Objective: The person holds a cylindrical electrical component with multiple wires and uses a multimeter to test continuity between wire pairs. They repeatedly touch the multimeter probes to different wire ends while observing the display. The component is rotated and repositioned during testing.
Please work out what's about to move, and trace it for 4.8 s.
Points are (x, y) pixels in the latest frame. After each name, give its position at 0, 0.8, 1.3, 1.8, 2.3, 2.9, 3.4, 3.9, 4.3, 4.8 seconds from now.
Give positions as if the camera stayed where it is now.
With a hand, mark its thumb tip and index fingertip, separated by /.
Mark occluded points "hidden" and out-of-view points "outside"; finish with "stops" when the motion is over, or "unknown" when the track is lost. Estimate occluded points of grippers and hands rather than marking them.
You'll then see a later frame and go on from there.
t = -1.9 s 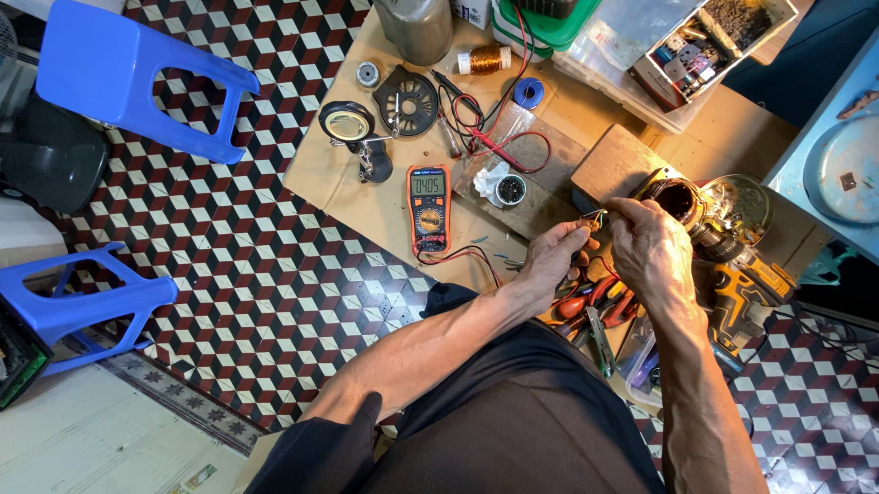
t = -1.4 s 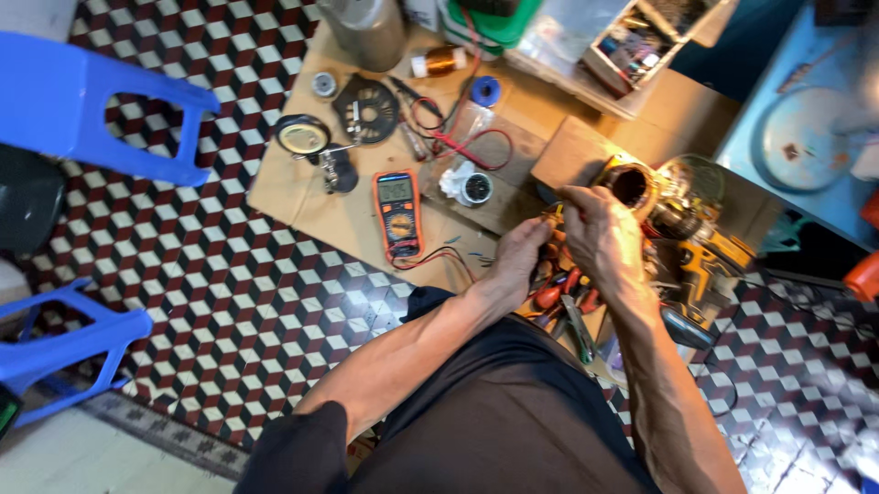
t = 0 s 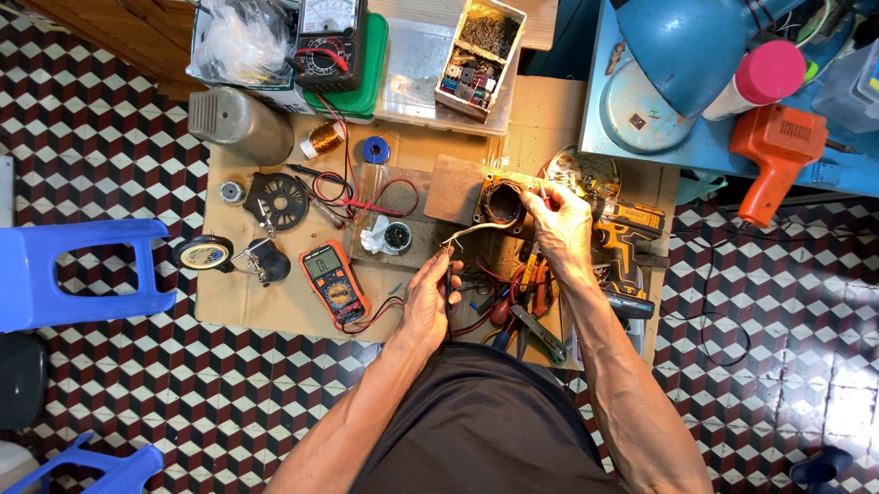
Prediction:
black multimeter probe: (446, 279) (445, 281) (440, 281) (424, 293) (419, 286) (416, 295) (412, 298) (411, 295) (416, 299) (420, 294)
red multimeter probe: (545, 206) (574, 234) (574, 315) (522, 351) (485, 324) (452, 296) stops
left hand: (442, 256)/(451, 251) (439, 257)/(446, 252) (437, 259)/(445, 252) (425, 262)/(432, 253) (426, 267)/(433, 255) (424, 278)/(429, 264) (419, 275)/(424, 263) (419, 272)/(426, 260) (424, 274)/(430, 261) (426, 271)/(435, 260)
right hand: (526, 195)/(526, 193) (590, 243)/(587, 232) (571, 297)/(570, 283) (514, 318)/(514, 303) (482, 322)/(476, 312) (448, 285)/(447, 260) (452, 278)/(446, 261) stops

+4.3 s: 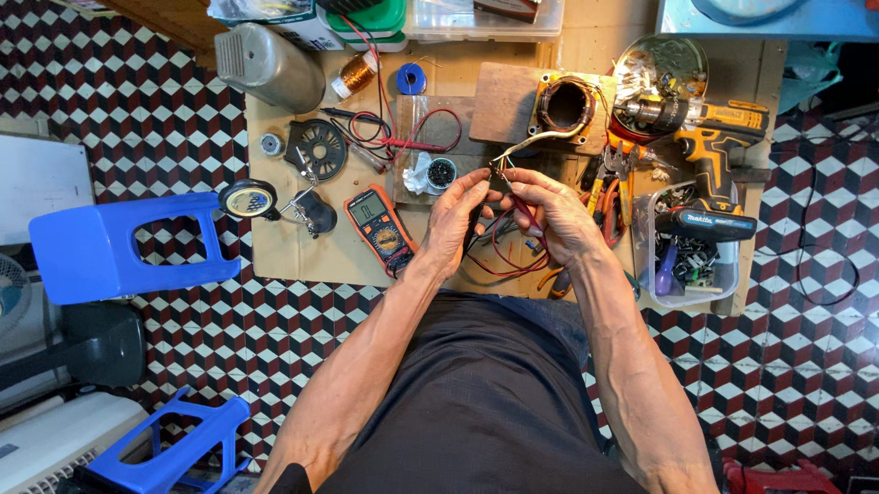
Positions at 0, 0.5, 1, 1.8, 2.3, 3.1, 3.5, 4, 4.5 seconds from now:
black multimeter probe: (475, 217) (479, 212) (474, 217) (541, 213) (508, 203) (504, 174) (508, 173) (507, 176) (502, 170)
red multimeter probe: (525, 210) (524, 205) (539, 217) (670, 106) (662, 74) (661, 69) (660, 67) (665, 67) (657, 59)
left hand: (482, 185)/(488, 174) (485, 182)/(493, 172) (477, 186)/(487, 182) (539, 182)/(547, 181) (493, 175)/(502, 171) (499, 139)/(504, 136) (499, 139)/(507, 136) (500, 143)/(506, 142) (498, 137)/(502, 133)
right hand: (517, 186)/(504, 173) (518, 185)/(506, 172) (529, 189)/(517, 182) (677, 70)/(658, 60) (650, 39)/(630, 41) (653, 42)/(630, 38) (653, 38)/(631, 35) (656, 33)/(634, 33) (648, 38)/(625, 37)

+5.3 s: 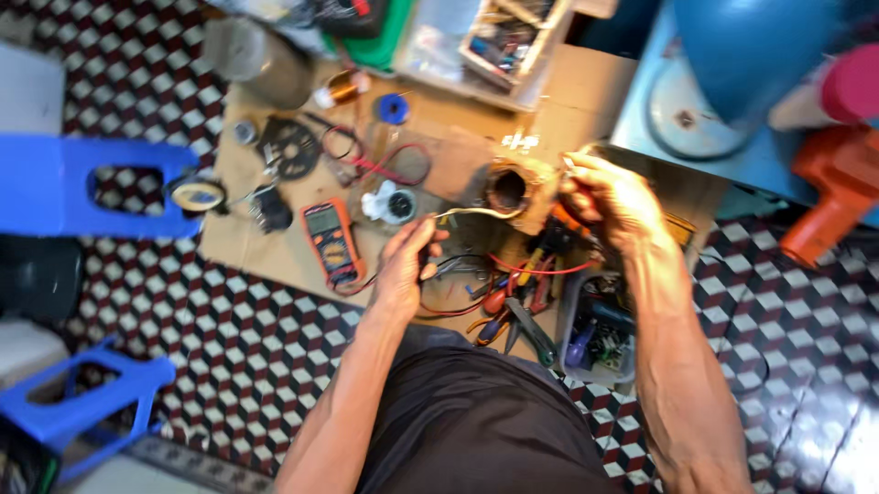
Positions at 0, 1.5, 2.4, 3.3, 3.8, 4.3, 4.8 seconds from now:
black multimeter probe: (424, 255) (429, 257) (489, 277) (509, 250) (502, 249) (467, 254) (437, 259)
red multimeter probe: (584, 196) (579, 242) (575, 255) (582, 250) (558, 274) (565, 267) (554, 252)
left hand: (428, 224)/(435, 219) (425, 228)/(432, 223) (511, 268)/(512, 257) (538, 241)/(538, 236) (529, 242)/(531, 238) (514, 240)/(516, 231) (432, 236)/(438, 227)
right hand: (577, 170)/(568, 166) (562, 218)/(560, 215) (560, 233)/(554, 222) (581, 232)/(575, 224) (550, 251)/(539, 236) (555, 244)/(543, 229) (547, 235)/(537, 218)

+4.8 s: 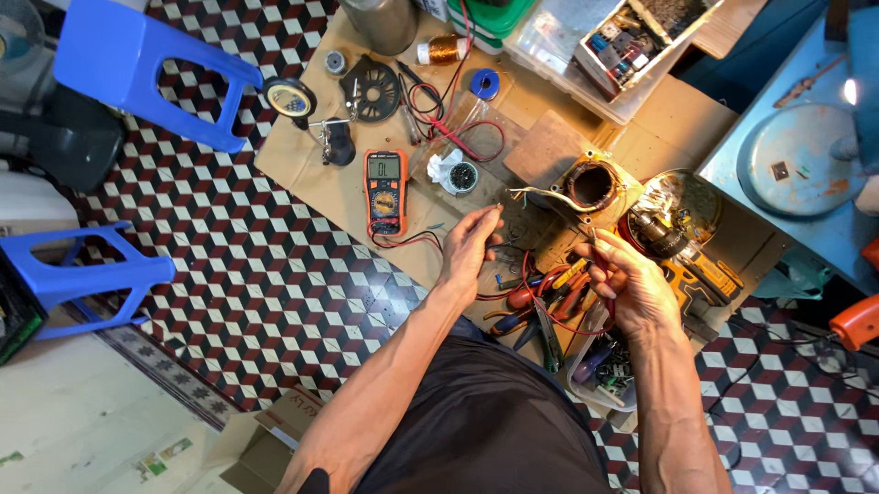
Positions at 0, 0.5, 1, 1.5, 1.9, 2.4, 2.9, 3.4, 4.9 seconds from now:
black multimeter probe: (488, 239) (504, 228) (499, 228) (497, 228) (494, 217) (485, 202) (480, 200) stops
red multimeter probe: (604, 266) (605, 256) (602, 258) (595, 252) (591, 245) (591, 244) (592, 250) (594, 257) (605, 258)
left hand: (493, 215)/(497, 210) (503, 204)/(513, 196) (502, 200)/(514, 195) (503, 200)/(512, 197) (501, 201)/(511, 197) (500, 190)/(510, 189) (497, 190)/(505, 188) stops

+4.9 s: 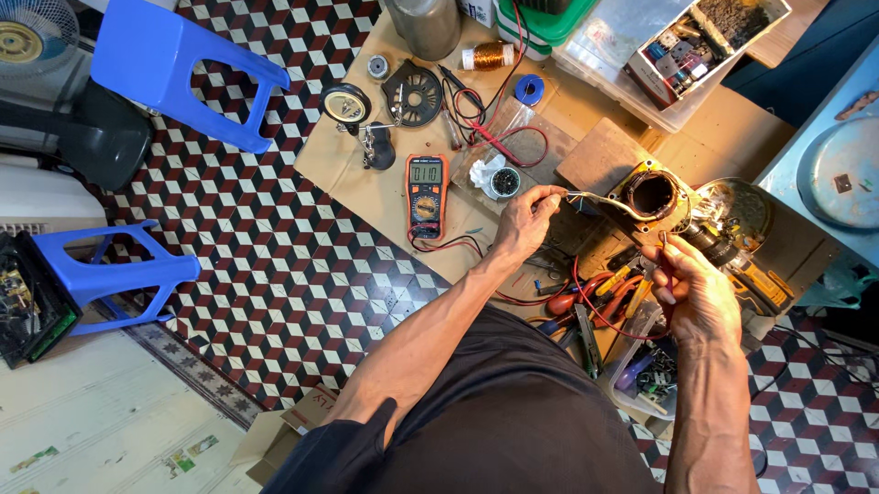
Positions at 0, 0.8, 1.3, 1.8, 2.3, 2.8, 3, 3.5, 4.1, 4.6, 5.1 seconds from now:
black multimeter probe: (536, 207) (534, 209) (528, 219) (542, 228) (540, 220) (539, 219) (539, 217) (538, 217) (537, 216) (537, 222) (534, 233)
red multimeter probe: (668, 266) (666, 268) (664, 268) (665, 268) (663, 265) (663, 264) (663, 264) (665, 264) (666, 264) (670, 273) (657, 281)
left hand: (555, 200)/(560, 196) (553, 202)/(560, 196) (547, 213)/(552, 202) (555, 207)/(564, 202) (557, 205)/(562, 200) (556, 204)/(562, 198) (556, 203)/(562, 197) (555, 201)/(560, 197) (554, 201)/(561, 195) (557, 207)/(562, 202) (549, 218)/(553, 214)

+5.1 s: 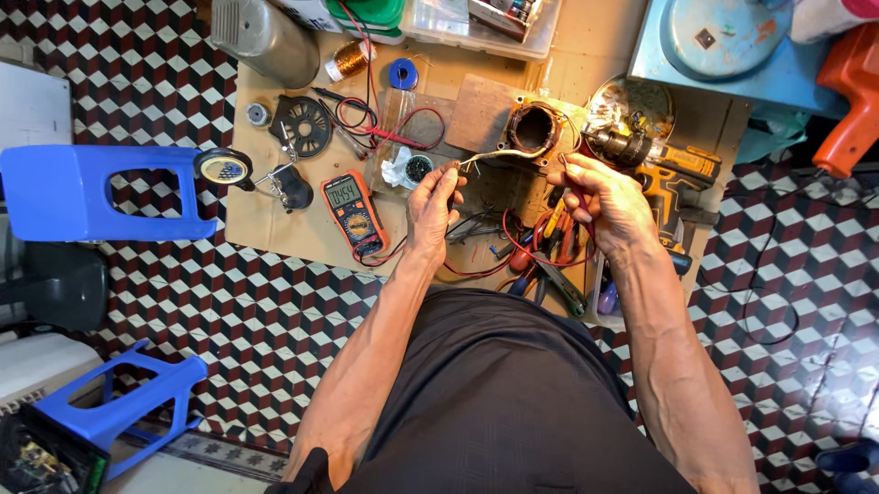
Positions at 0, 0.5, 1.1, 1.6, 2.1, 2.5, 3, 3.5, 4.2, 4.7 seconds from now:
black multimeter probe: (448, 193) (446, 195) (446, 189) (448, 192) (459, 219) (473, 202) (472, 199) stops

